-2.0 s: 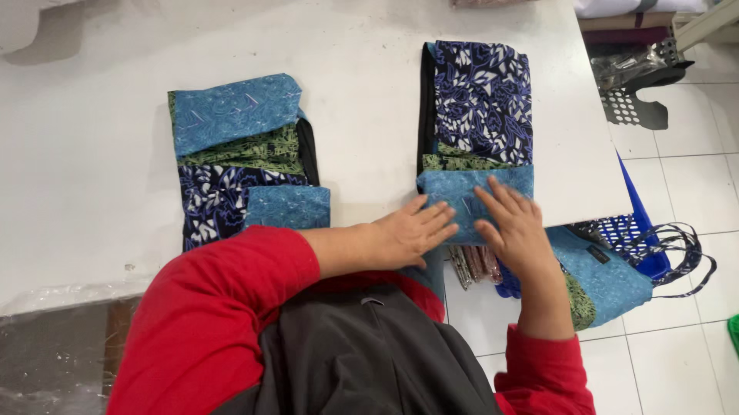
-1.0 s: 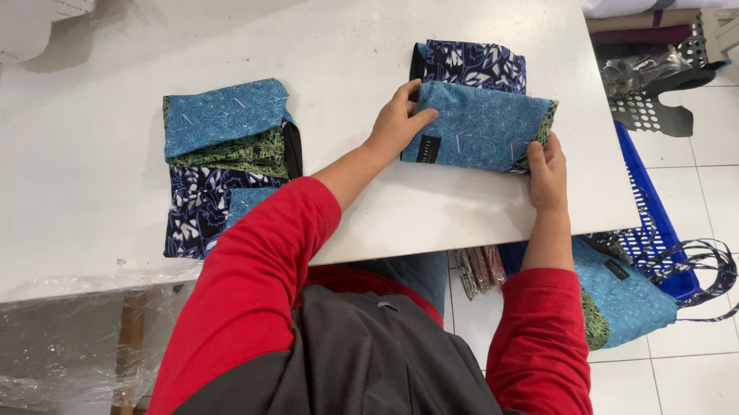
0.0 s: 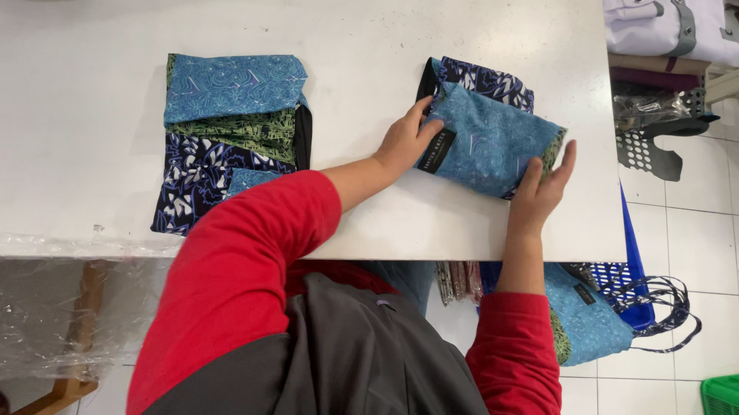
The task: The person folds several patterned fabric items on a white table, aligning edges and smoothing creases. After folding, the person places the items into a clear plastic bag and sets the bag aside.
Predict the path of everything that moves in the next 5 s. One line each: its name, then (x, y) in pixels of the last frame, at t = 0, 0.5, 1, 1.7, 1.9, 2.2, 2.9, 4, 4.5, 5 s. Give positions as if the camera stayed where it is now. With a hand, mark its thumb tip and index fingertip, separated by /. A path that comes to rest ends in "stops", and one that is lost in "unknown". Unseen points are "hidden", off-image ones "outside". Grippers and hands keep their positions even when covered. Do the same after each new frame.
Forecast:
blue, green and navy patchwork fabric bag: (490, 133) (455, 179) (448, 195) (474, 156) (466, 179) (444, 190) (438, 204) (421, 161) (405, 159) (411, 176)
left hand: (438, 125)/(431, 101) (470, 75)/(472, 34) (429, 151)/(432, 155) (446, 117)/(446, 85) (458, 130)/(470, 106) (447, 195)/(441, 146) (392, 244)/(421, 245) (370, 143)/(372, 136) (405, 246)/(414, 181) (394, 116)/(396, 48)
right hand: (539, 162)/(575, 145) (490, 242)/(473, 224) (469, 231)/(479, 206) (514, 160)/(513, 168) (502, 181)/(536, 168) (457, 216)/(468, 226) (472, 207)/(484, 202) (439, 202)/(442, 177) (467, 209)/(490, 180) (463, 243)/(481, 230)

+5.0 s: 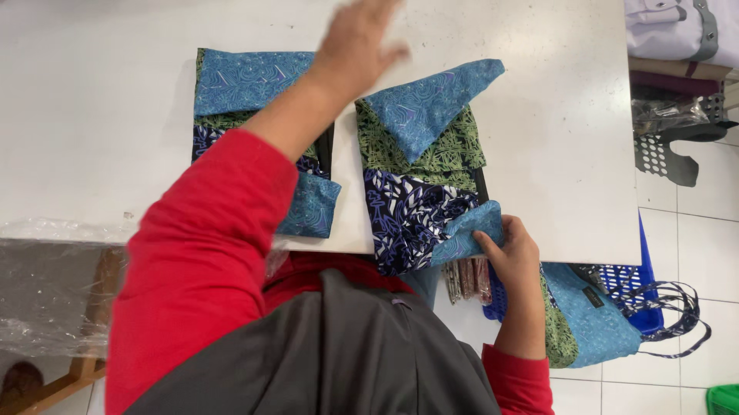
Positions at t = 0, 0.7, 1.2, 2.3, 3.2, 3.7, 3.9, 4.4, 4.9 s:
blue, green and navy patchwork fabric bag: (427, 167) (412, 152) (416, 132) (428, 129) (432, 153) (426, 170) (426, 162) (427, 163) (434, 165)
left hand: (414, 106)/(419, 37) (397, 264)/(390, 225) (377, 150)/(375, 151) (419, 111)/(422, 79) (417, 131)/(420, 128) (419, 151)/(420, 136) (424, 136)/(425, 130) (419, 132)/(417, 133) (410, 179)/(413, 160)
right hand: (479, 234)/(497, 222) (469, 233)/(491, 219) (479, 181)/(465, 178) (399, 180)/(410, 155) (393, 173)/(402, 141) (428, 158)/(434, 158) (416, 161)/(424, 163) (423, 155)/(430, 157) (431, 154)/(432, 156)

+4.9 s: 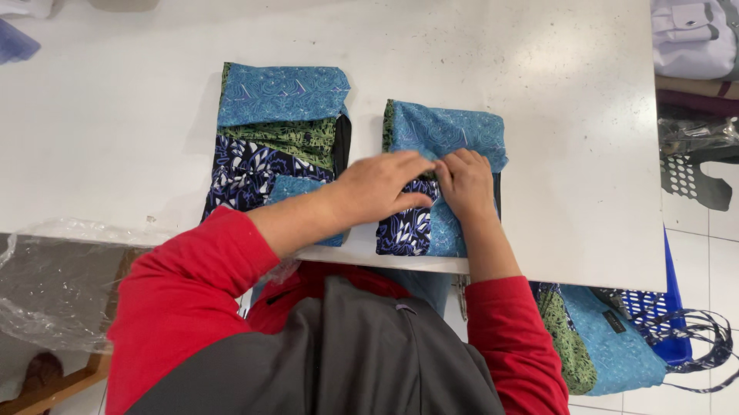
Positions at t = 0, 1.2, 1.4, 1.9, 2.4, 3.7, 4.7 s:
blue, green and navy patchwork fabric bag: (441, 175) (458, 126) (455, 128) (460, 122) (463, 128) (467, 153) (499, 181)
left hand: (415, 190)/(418, 171) (429, 90)/(407, 70) (420, 109)/(384, 81) (412, 95)/(398, 95) (413, 96)/(412, 80) (448, 152)/(457, 131) (464, 156)/(463, 155)
right hand: (439, 164)/(441, 166) (513, 109)/(492, 116) (507, 105)/(488, 116) (511, 103)/(502, 118) (502, 109)/(517, 104) (525, 153)/(551, 133) (501, 199)/(518, 178)

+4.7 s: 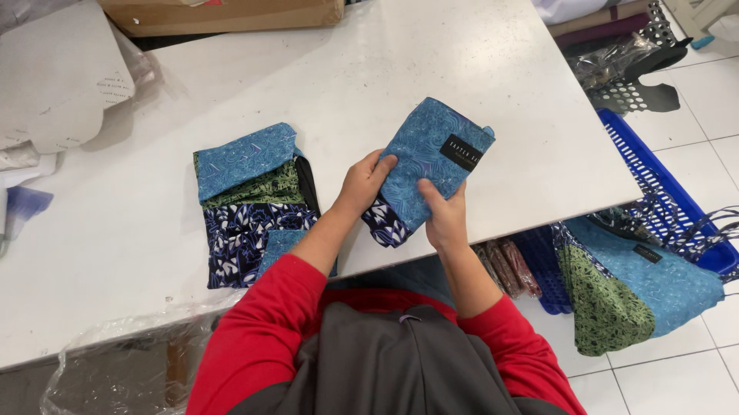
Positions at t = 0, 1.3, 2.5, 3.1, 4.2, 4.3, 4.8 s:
blue, green and navy patchwork fabric bag: (430, 167) (436, 173) (496, 128) (451, 124) (447, 138) (447, 142) (434, 145)
left hand: (393, 159)/(397, 159) (369, 199)/(375, 157) unknown
right hand: (432, 180)/(445, 159) (426, 242)/(444, 198) (585, 169)/(571, 151) (529, 167)/(548, 145) (534, 229)/(544, 210) (519, 247)/(530, 215) (479, 256)/(463, 232)

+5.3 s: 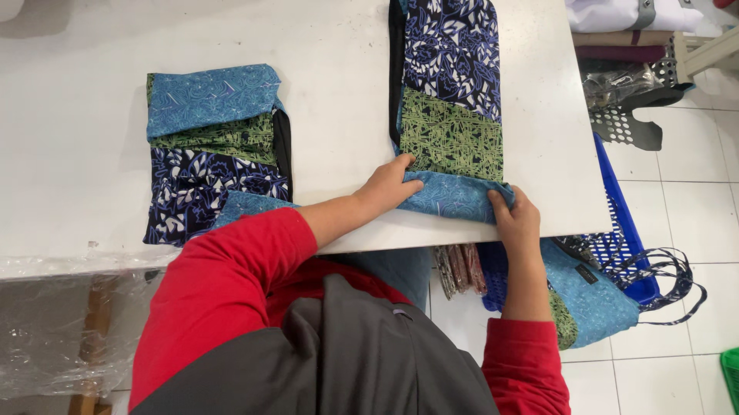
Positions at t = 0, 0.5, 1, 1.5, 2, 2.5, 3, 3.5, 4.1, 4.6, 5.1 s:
blue, green and navy patchwork fabric bag: (450, 121) (452, 115) (449, 101) (442, 131) (445, 113) (452, 126) (453, 146) (451, 150) (450, 142) (457, 123) (452, 119)
left hand: (423, 184)/(417, 154) (419, 206)/(439, 195) (423, 159)/(427, 155) (397, 260)/(426, 226) (412, 199)/(428, 191) (447, 24)/outside (437, 90)/(445, 83) (432, 97)/(442, 91) (424, 215)/(450, 208) (429, 135)/(440, 132) (456, 78)/(457, 39)
right hand: (491, 196)/(497, 198) (469, 208)/(484, 173) (487, 170)/(502, 155) (457, 215)/(446, 197) (508, 178)/(471, 167) (447, 203)/(447, 169) (446, 206)/(449, 170) (466, 115)/(476, 76) (454, 143)/(454, 108) (512, 127)/(483, 126) (476, 155)/(478, 144)

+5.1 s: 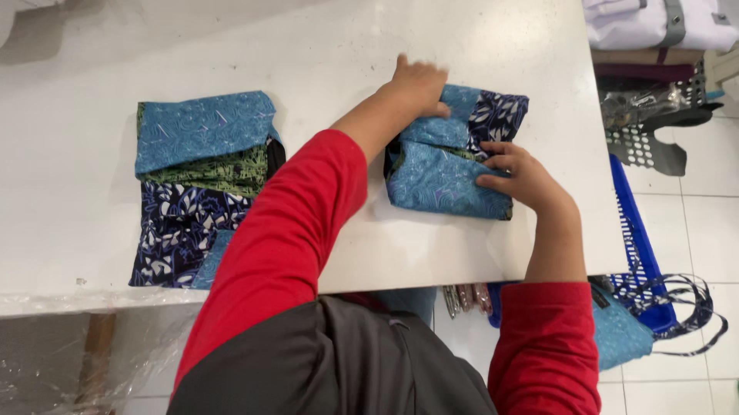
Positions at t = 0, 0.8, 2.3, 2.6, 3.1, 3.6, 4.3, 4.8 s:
blue, green and navy patchwork fabric bag: (455, 152) (454, 203) (481, 200) (495, 234) (455, 205) (443, 214) (441, 222) (435, 213)
left hand: (459, 110)/(459, 70) (407, 226)/(424, 211) (450, 273)/(447, 223) (444, 273)/(443, 226) (436, 271)/(448, 228) (423, 276)/(439, 258) (406, 242)/(416, 204) (398, 239)/(420, 226)
right hand: (480, 190)/(483, 176) (472, 248)/(479, 219) (481, 228)/(484, 210) (547, 236)/(519, 204) (520, 192)/(509, 182) (496, 179)/(510, 172) (481, 193)/(489, 187) (490, 195)/(499, 178)

